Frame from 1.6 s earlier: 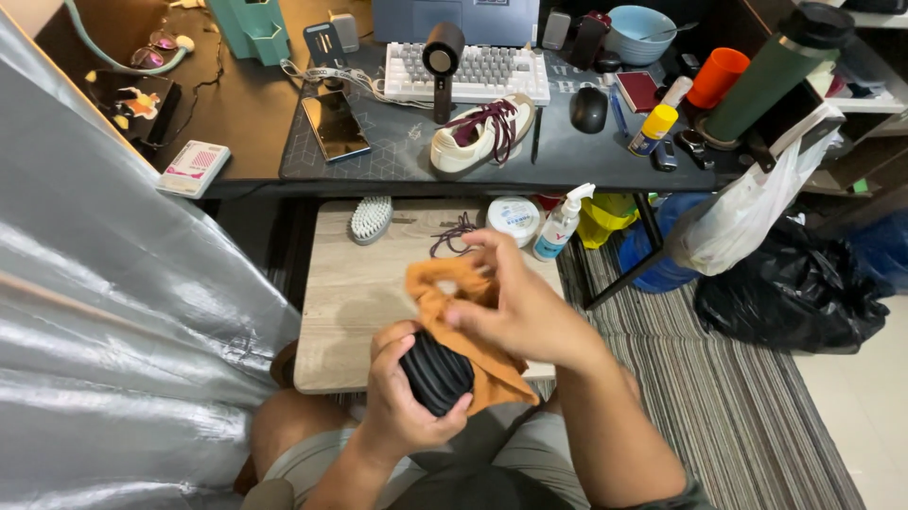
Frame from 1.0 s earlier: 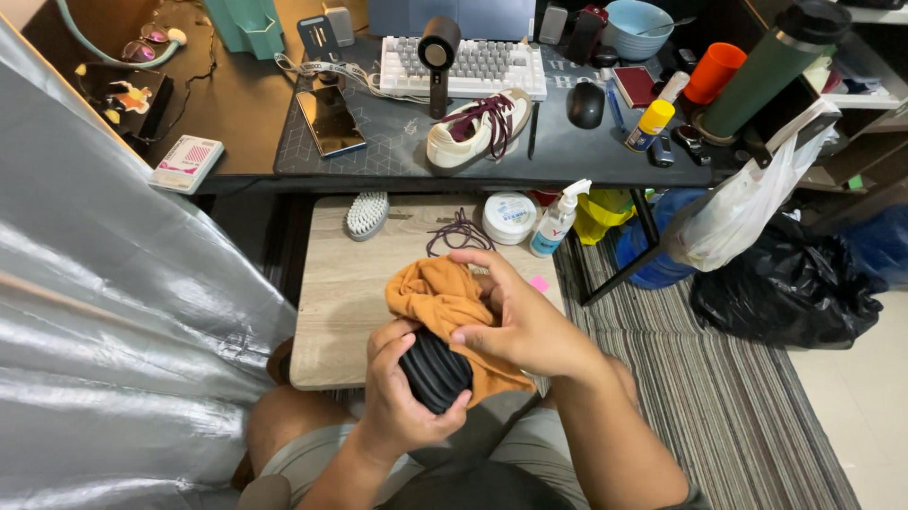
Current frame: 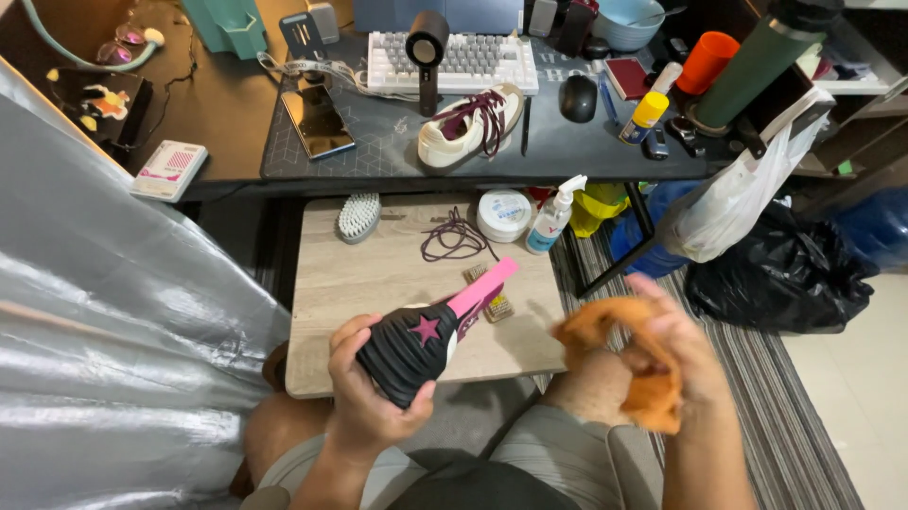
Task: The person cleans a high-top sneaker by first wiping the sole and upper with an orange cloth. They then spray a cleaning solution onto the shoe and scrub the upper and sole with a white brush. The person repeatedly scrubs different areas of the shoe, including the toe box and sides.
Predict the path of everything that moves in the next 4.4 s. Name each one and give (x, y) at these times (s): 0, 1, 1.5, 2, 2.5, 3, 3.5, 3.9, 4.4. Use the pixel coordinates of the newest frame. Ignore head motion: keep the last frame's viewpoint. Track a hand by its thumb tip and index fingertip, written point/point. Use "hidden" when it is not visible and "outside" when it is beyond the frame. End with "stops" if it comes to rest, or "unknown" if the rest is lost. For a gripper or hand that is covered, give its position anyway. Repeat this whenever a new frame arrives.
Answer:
magenta high-top sneaker: (423, 341) (382, 327) (325, 350) (379, 305) stops
orange cloth: (629, 351) (553, 372) (547, 389) (533, 365) (488, 391) (473, 382) (474, 384) (479, 400) (467, 384)
left hand: (427, 383)/(365, 333) (375, 368)/(304, 320) (308, 409)/(235, 421) (399, 367)/(330, 345) (446, 387)/(449, 362) (467, 396)/(447, 354) (451, 381)/(455, 375) (454, 388)/(454, 388) (439, 374)/(446, 383)
right hand: (649, 322)/(624, 285) (565, 372)/(548, 340) (563, 377)/(542, 356) (530, 366)/(525, 364) (491, 383)/(483, 387) (483, 377)/(496, 410) (501, 370)/(499, 389) (478, 385)/(476, 370) (487, 377)/(480, 382)

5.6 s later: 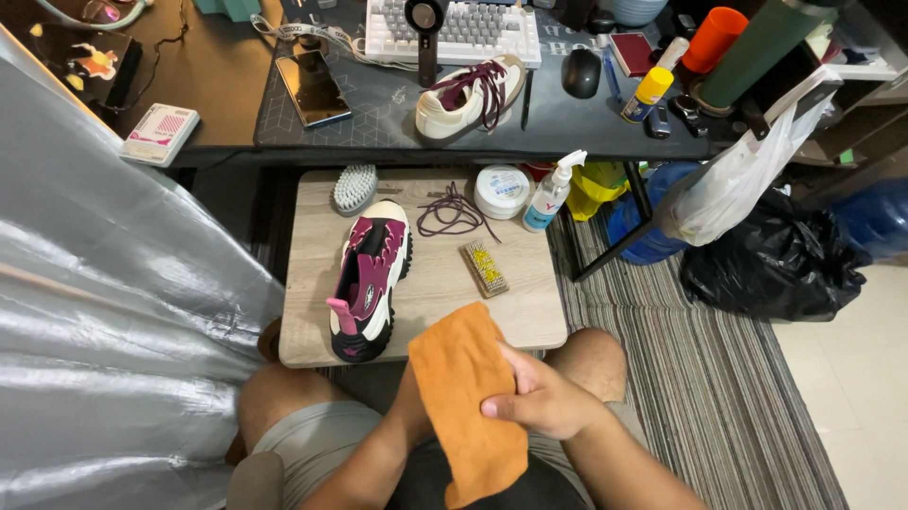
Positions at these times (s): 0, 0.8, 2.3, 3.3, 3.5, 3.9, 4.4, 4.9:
magenta high-top sneaker: (372, 280) (372, 280) (372, 280) (368, 270) (363, 282) (362, 296) (381, 322) (369, 352)
orange cloth: (468, 399) (474, 367) (469, 363) (402, 346) (376, 382) (383, 380) (442, 381) (469, 369)
left hand: (479, 372)/(476, 331) (468, 374)/(480, 367) (457, 384)/(461, 360) (382, 297)/(349, 282) (338, 305)/(340, 295) (317, 308)/(347, 301) (320, 317)/(349, 332) (246, 340)/(292, 340)
right hand: (486, 409)/(454, 344) (488, 369)/(478, 345) (465, 392)/(478, 304) (419, 352)/(400, 333) (386, 396)/(367, 393) (399, 401)/(376, 385) (446, 382)/(431, 370) (472, 366)/(469, 301)

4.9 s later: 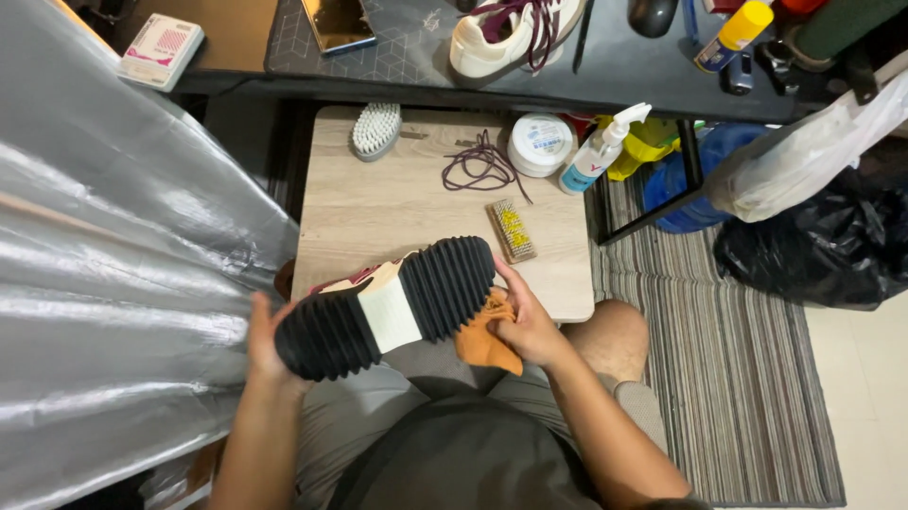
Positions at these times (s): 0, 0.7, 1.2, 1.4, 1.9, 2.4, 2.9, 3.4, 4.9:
magenta high-top sneaker: (386, 307) (370, 310) (375, 306) (377, 307) (388, 309) (414, 303) (425, 306) (441, 351) (424, 338)
orange cloth: (488, 334) (483, 365) (493, 358) (497, 356) (505, 347) (509, 329) (519, 321) (523, 321) (481, 300)
left hand: (260, 286)/(308, 287) (196, 308)/(254, 306) (194, 310)/(260, 294) (193, 315)/(265, 293) (213, 327)/(312, 289) (321, 327)/(350, 282) (363, 338)/(371, 289) (389, 391)/(403, 331) (442, 361)/(395, 280)
right hand: (492, 331)/(494, 263) (498, 357)/(505, 283) (511, 353)/(521, 278) (509, 350)/(519, 270) (511, 338)/(521, 258) (507, 308)/(513, 246) (516, 303)/(520, 237) (505, 308)/(491, 243) (495, 322)/(484, 323)

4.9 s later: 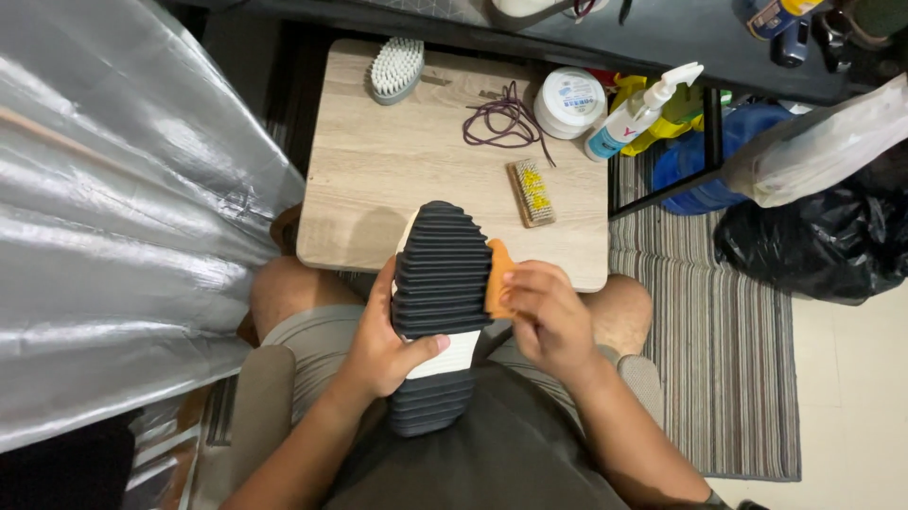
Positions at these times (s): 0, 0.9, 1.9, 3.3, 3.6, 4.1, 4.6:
magenta high-top sneaker: (438, 315) (440, 310) (444, 313) (376, 190) (384, 219) (393, 245) (399, 232)
orange cloth: (499, 279) (523, 292) (532, 288) (531, 254) (518, 258) (514, 266) (408, 306)
left hand: (455, 339)/(409, 250) (456, 333)/(397, 245) (463, 341)/(406, 245) (416, 194)/(450, 177) (429, 237)/(458, 217) (361, 289)/(227, 211) (379, 270)/(321, 266)
right hand: (512, 302)/(500, 303) (544, 299)/(528, 284) (539, 276)/(525, 270) (535, 288)/(529, 247) (521, 294)/(510, 260) (519, 294)/(517, 269) (414, 334)/(409, 309)

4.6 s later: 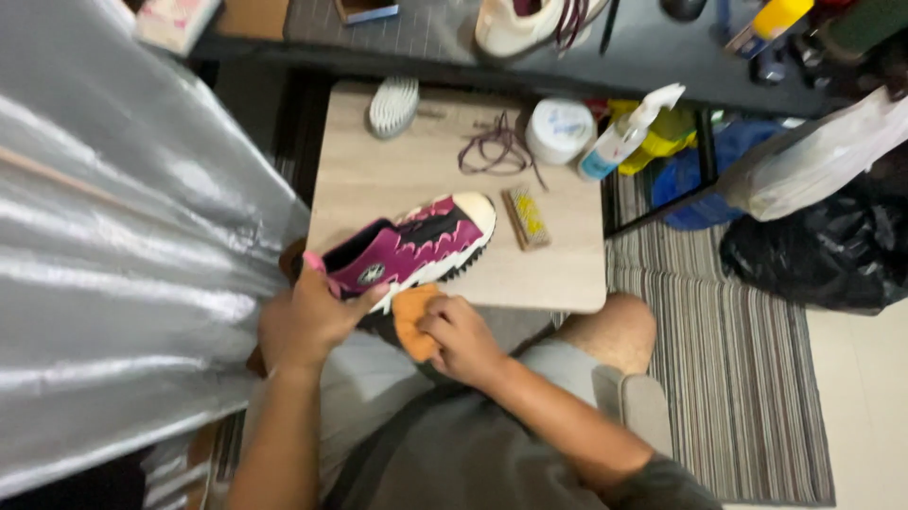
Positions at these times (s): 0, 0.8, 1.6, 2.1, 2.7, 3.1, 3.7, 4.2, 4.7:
magenta high-top sneaker: (406, 254) (402, 246) (388, 245) (386, 243) (392, 245) (391, 250) (392, 246) (381, 251) (380, 246)
orange cloth: (416, 320) (441, 271) (576, 244) (549, 215) (570, 210) stops
wooden brush with yellow bristles: (526, 217) (526, 217) (526, 217) (526, 217) (510, 208) (571, 171) (452, 131) (449, 124) (447, 117)
white oval scrub brush: (393, 106) (393, 106) (393, 106) (393, 106) (393, 106) (393, 106) (393, 106) (393, 106) (354, 108)
left hand: (389, 290)/(334, 289) (376, 278)/(344, 266) (356, 288)/(319, 266) (351, 291)/(321, 271) (353, 288)/(323, 275) (360, 286)/(336, 267) (360, 292)/(331, 257) (352, 282)/(326, 243) (357, 275)/(334, 237)
right hand: (424, 352)/(419, 328) (438, 303)/(429, 283) (573, 230)/(579, 213) (552, 195)/(558, 194) (499, 232)/(525, 192) (557, 204)/(596, 151) (437, 150)/(467, 128) (410, 136)/(439, 112) (352, 148)/(348, 149)

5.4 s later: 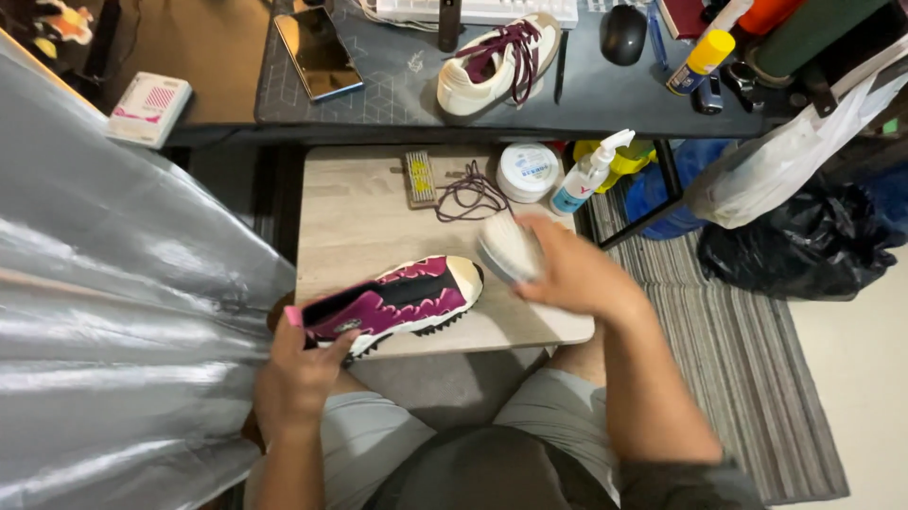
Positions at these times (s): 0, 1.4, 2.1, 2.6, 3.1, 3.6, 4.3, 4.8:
magenta high-top sneaker: (392, 302) (374, 293) (398, 291) (405, 294) (418, 311) (431, 330) (424, 342) (430, 360)
white oval scrub brush: (509, 249) (523, 297) stops
left hand: (356, 331)/(320, 306) (345, 334)/(305, 300) (291, 323)/(313, 310) (282, 335)/(318, 308) (262, 328)/(320, 293) (282, 340)/(310, 302) (272, 334)/(319, 307) (276, 330)/(324, 318)
right hand: (514, 293)/(518, 220) (461, 330)/(486, 234) (515, 281)/(518, 235) (538, 256)/(511, 242) (553, 280)/(526, 238) (559, 280)/(530, 250) (550, 338)/(536, 269) (569, 358)/(548, 301)

